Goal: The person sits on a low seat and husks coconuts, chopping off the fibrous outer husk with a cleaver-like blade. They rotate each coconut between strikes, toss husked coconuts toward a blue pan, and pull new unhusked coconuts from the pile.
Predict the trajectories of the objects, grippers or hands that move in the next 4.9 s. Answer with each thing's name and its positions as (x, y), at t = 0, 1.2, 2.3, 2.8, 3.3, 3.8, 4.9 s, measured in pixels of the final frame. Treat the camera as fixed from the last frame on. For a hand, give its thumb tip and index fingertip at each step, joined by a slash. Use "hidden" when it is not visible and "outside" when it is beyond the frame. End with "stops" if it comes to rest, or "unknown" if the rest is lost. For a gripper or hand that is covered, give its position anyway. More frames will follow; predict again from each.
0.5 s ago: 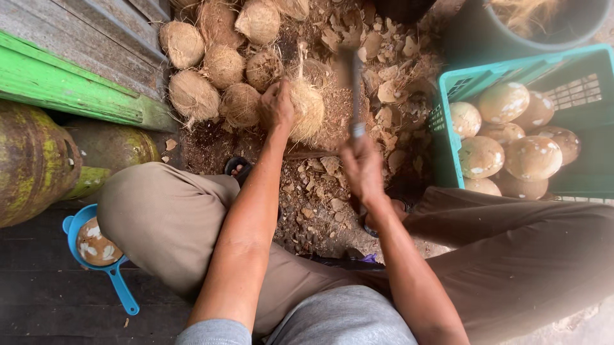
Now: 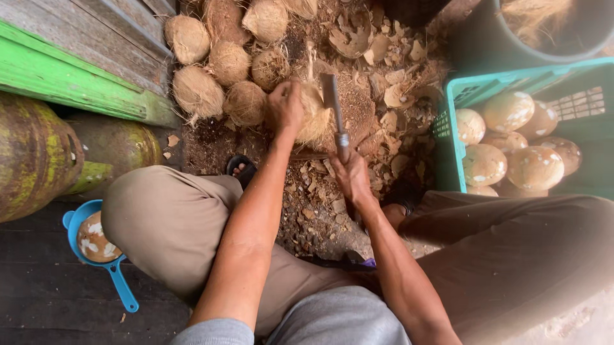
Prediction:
metal cleaver: (337, 115) (334, 113) (380, 85) (421, 70) (408, 87) (338, 115) (340, 105)
left hand: (292, 77)/(301, 92) (301, 79)/(298, 91) (309, 87)/(302, 90) (293, 79)/(299, 101) (296, 78)/(303, 100) (300, 82)/(308, 95) (312, 84)/(308, 99)
right hand: (334, 147)/(335, 156) (336, 142)/(335, 152) (359, 139)/(363, 155) (359, 139)/(360, 156) (353, 140)/(357, 159) (337, 145)/(343, 163) (343, 145)/(342, 157)

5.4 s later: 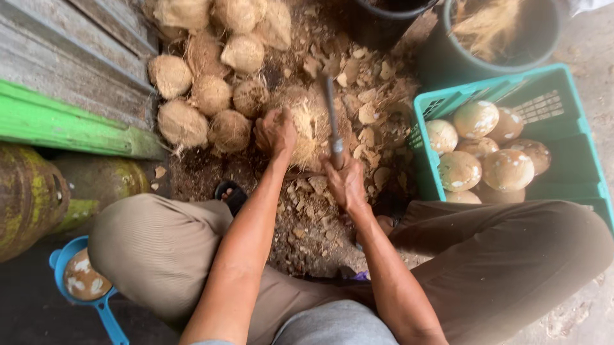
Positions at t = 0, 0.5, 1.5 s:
metal cleaver: (333, 118) (327, 141) (315, 130)

